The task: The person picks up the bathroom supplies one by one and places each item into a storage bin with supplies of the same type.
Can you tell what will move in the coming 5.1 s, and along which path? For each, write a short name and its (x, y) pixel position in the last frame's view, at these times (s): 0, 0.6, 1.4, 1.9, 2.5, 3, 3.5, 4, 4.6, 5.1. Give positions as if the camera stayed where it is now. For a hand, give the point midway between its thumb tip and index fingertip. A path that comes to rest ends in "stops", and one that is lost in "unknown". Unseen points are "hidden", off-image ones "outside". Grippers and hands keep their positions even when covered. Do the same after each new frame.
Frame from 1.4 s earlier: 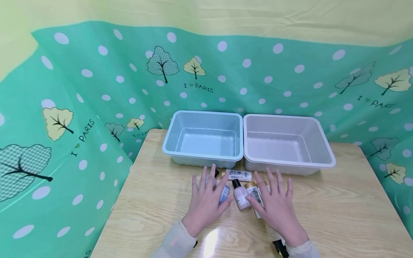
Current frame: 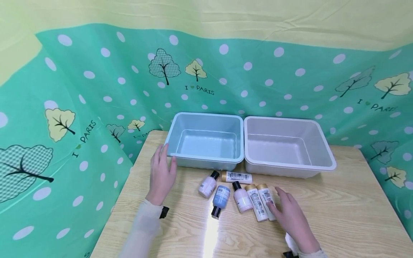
white bottle with gold cap: (267, 201) (267, 200) (266, 201) (266, 200) (267, 196) (262, 180) (244, 150) (218, 127) (204, 126) (205, 143)
right hand: (272, 197) (269, 205) (269, 206) (269, 204) (271, 199) (266, 183) (248, 152) (221, 127) (204, 125) (205, 134)

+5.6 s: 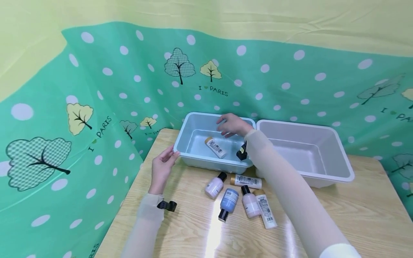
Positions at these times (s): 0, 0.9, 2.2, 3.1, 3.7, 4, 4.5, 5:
white bottle with gold cap: (266, 209) (266, 209) (267, 209) (264, 209) (268, 209) (269, 205) (268, 199) (265, 190)
right hand: (214, 127) (245, 149) (266, 206) (262, 210) (265, 208) (267, 204) (268, 198) (265, 189)

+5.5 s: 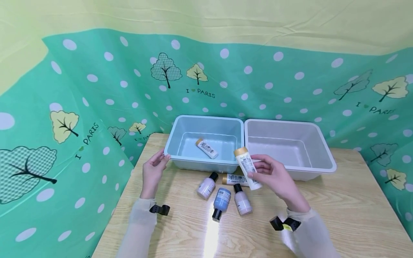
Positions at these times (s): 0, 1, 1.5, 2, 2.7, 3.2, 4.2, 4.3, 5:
white bottle with gold cap: (248, 168) (217, 126) (205, 126) (205, 139) (187, 155) stops
right hand: (248, 167) (216, 123) (204, 124) (203, 138) (204, 125) (218, 124) (247, 180) (247, 182) (246, 183)

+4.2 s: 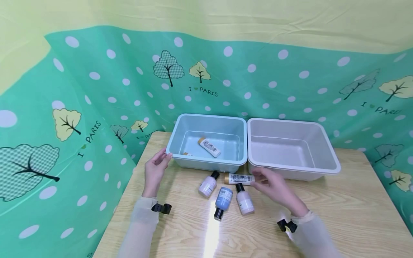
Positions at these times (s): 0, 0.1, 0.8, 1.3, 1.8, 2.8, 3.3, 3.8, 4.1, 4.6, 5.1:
white bottle with gold cap: (239, 179) (239, 179) (239, 180) (238, 184) (240, 185) (248, 185) (248, 177) (242, 156) (233, 144) (213, 122) (199, 124)
right hand: (249, 180) (249, 182) (248, 183) (245, 188) (247, 188) (257, 187) (260, 179) (252, 158) (244, 144) (222, 120) (205, 122)

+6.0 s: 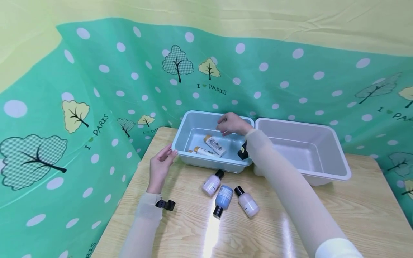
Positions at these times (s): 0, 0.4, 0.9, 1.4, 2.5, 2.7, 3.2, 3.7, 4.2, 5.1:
left hand: (170, 147) (170, 147) (170, 148) (171, 148) (203, 187) (206, 187) (207, 183) (206, 180) (206, 182) (209, 189)
right hand: (214, 126) (218, 121) (234, 134) (252, 160) (268, 190) (275, 189) (316, 176) (348, 167) (350, 169) (350, 171)

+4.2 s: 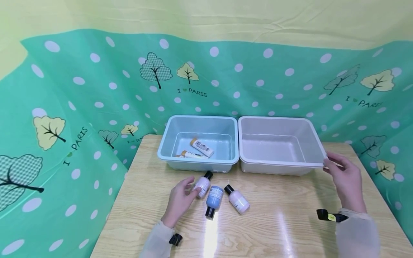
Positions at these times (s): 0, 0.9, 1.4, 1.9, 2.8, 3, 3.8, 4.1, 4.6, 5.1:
pale pink bottle with black cap: (203, 186) (203, 186) (203, 186) (203, 186) (220, 176) (226, 165) (258, 124) (269, 123) (281, 126) (270, 153)
left hand: (194, 184) (198, 191) (198, 190) (197, 190) (212, 179) (219, 168) (252, 126) (265, 124) (279, 127) (272, 131)

